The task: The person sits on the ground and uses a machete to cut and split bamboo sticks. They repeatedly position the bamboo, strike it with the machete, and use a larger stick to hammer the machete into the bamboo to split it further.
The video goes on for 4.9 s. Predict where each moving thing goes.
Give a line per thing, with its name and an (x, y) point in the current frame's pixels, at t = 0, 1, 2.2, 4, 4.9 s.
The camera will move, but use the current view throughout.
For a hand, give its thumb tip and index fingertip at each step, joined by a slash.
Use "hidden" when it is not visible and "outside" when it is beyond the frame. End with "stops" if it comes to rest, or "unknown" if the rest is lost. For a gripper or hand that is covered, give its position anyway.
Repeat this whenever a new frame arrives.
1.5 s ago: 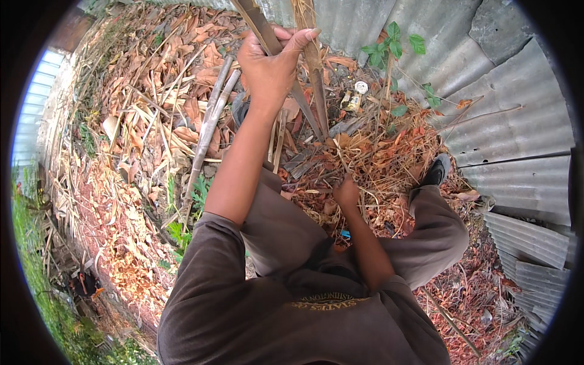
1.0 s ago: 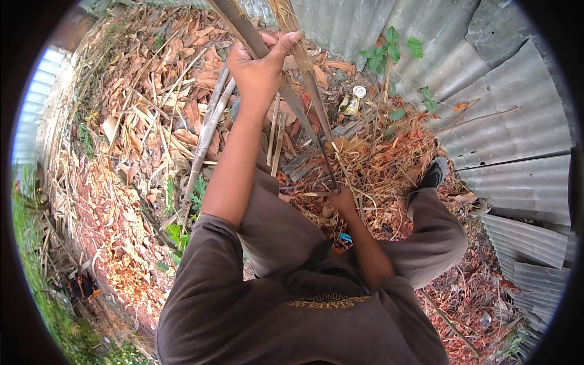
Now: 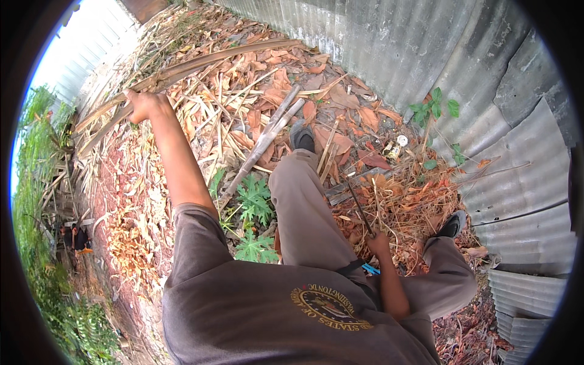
machete with wooden handle: (360, 210) (364, 202) (490, 116) (445, 125) (530, 137)
wide brown bamboo slat with frayed fibers: (178, 71) (182, 64) (418, 101) (409, 103) (411, 104)
left hand: (126, 103)/(134, 106) (149, 59)/(204, 59) (401, 90)/(411, 119) (393, 98)/(401, 125) (397, 99)/(403, 127)
right hand: (367, 236)/(371, 232) (370, 230)/(372, 231) (453, 200)/(460, 183) (443, 191)/(448, 182) (477, 194)/(485, 170)

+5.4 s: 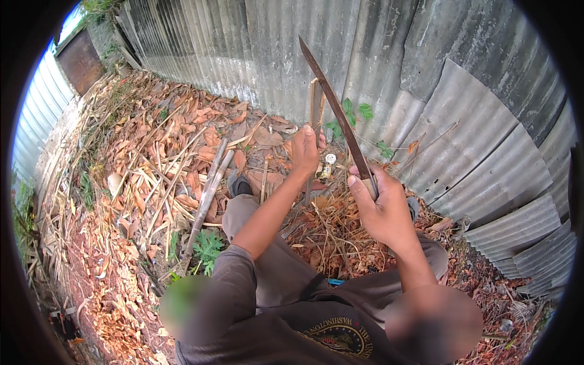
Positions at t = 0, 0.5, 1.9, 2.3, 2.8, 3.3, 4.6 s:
machete with wooden handle: (341, 119) (340, 122) (342, 143) (335, 175) (329, 185) (325, 191) (313, 150)
wide brown bamboo slat with frayed fibers: (315, 128) (311, 133) (321, 135) (326, 144) (319, 152) (315, 152) (338, 138)
left hand: (303, 126)/(317, 132) outside (323, 92)/(308, 72) (334, 94)/(318, 79) (324, 99)/(319, 89) (321, 98)/(302, 69) (281, 189)/(272, 188)
right hand: (353, 181)/(354, 178) (355, 180)/(358, 182) (349, 180)/(354, 186) (343, 210)/(345, 210) (337, 229)/(336, 228) (335, 228)/(336, 225) (309, 210)/(320, 188)

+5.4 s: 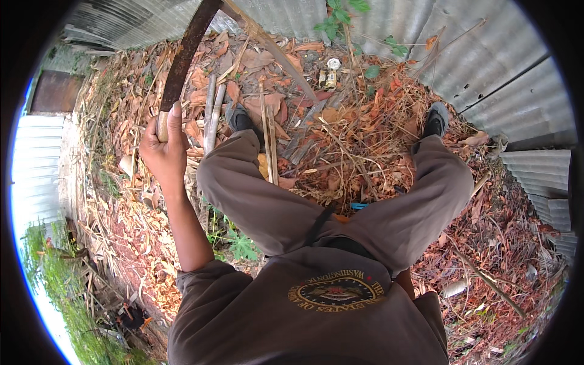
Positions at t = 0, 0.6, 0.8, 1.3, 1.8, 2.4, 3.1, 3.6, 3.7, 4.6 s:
machete with wooden handle: (187, 50) (229, 57) (228, 58) (230, 60) (235, 67) (241, 83) (247, 82) (243, 94) (241, 99) (246, 91)
wide brown bamboo slat with frayed fibers: (269, 46) (278, 52) (275, 50) (272, 53) (272, 54) (271, 50) (278, 49) (275, 48) (277, 43) (283, 47)
thick yellowish wooden club: (478, 185) (482, 178) (483, 177) (494, 197) (539, 168) (468, 72) (525, 154) (563, 185) (340, 83) (518, 266)
left hand: (177, 108)/(180, 116) (208, 110)/(201, 117) (206, 112)/(203, 124) (206, 116)/(201, 128) (206, 126)/(199, 139) (212, 140)/(203, 143) (218, 139)/(208, 143) (219, 142)/(208, 149) (220, 141)/(209, 148) (219, 133)/(208, 136)
right hand: (401, 238)/(407, 244) (423, 216)/(428, 223) (429, 205)/(434, 213) (442, 227)/(442, 231) (496, 187)/(492, 187) (406, 193)/(418, 170) (419, 182)/(431, 158) (515, 191)/(501, 163) (391, 178)/(404, 169) unknown

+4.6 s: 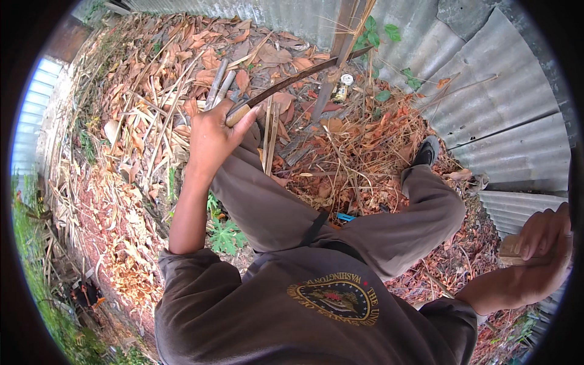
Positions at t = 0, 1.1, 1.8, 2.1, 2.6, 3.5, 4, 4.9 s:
machete with wooden handle: (292, 80) (291, 79) (284, 93) (292, 88) (300, 79) (290, 80) (295, 90) (302, 79)
wide brown bamboo slat with frayed fibers: (341, 53) (334, 54) (330, 60) (336, 60) (352, 50) (334, 53) (341, 52) (343, 52)
thick yellowish wooden club: (516, 248) (522, 123) (431, 92) (487, 96) (506, 108) (534, 129) (378, 71) (565, 184)
left hand: (252, 112)/(237, 112) (255, 113)/(237, 119) (255, 130)/(238, 131) (259, 121)/(242, 122) (264, 115)/(245, 116) (257, 113)/(238, 112) (260, 115)/(243, 115) (271, 111)/(252, 108)

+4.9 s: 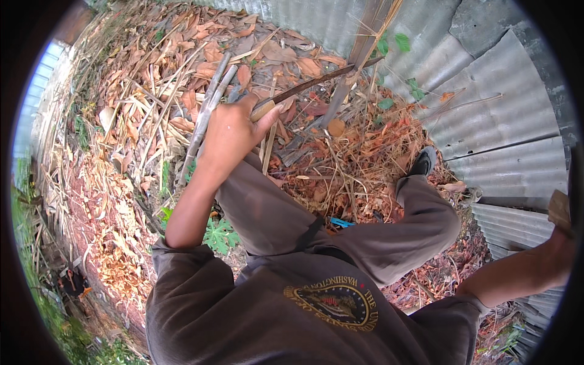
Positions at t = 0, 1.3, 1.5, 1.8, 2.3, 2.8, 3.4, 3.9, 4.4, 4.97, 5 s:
machete with wooden handle: (313, 82) (319, 104) (308, 106) (309, 104) (321, 130) (339, 138) (334, 142) (329, 143) (321, 147) (320, 134) (322, 144)
wide brown bamboo slat with frayed fibers: (358, 59) (364, 65) (346, 58) (342, 56) (327, 50) (350, 61) (350, 56) (336, 53) (284, 54) (273, 60) (274, 63)
thick yellowish wooden club: (560, 212) (455, 103) (389, 127) (551, 216) hidden hidden hidden hidden hidden hidden hidden
left hand: (278, 113)/(258, 108) (295, 127)/(274, 127) (291, 123)/(271, 124) (295, 125)/(274, 127) (327, 139)/(322, 150) (346, 150)/(344, 159) (367, 30)/(355, 19) (330, 34)/(332, 29) (273, 23)/(292, 20) (281, 45)/(290, 31) (278, 46)/(289, 30)
right hand: (544, 168)/(550, 164) (398, 184)/(401, 183) (391, 205)/(392, 201) (483, 256)/(486, 258) (377, 280)/(381, 284) (349, 181)/(360, 165) (322, 162)/(331, 164) (330, 168)/(336, 170) (321, 168)/(325, 164) (319, 167)/(319, 169) (318, 168)/(320, 169)

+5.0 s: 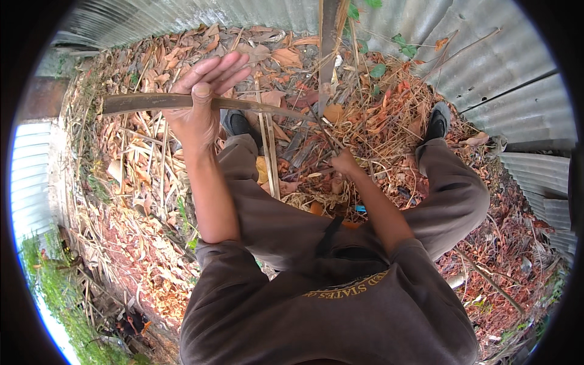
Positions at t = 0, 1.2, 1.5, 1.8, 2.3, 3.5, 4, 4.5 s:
machete with wooden handle: (325, 133) (302, 133) (325, 148) (329, 135) (343, 154) (351, 157) (370, 150) (394, 138)
wide brown bamboo slat with frayed fibers: (208, 102) (125, 156) (45, 189) (75, 209) hidden hidden hidden hidden
long pale gray bamboo pole: (199, 153) (199, 153) (199, 153) (199, 153) (195, 160) (156, 88) outside outside
left hand: (197, 87)/(213, 52) (61, 134)/(83, 115) unknown
right hand: (328, 160)/(331, 160) (330, 165)/(331, 165) (337, 175)/(341, 176) (345, 173)/(349, 173) (358, 192)/(362, 193) (368, 201)/(372, 202) (375, 191)/(379, 192) (385, 187)/(387, 192)

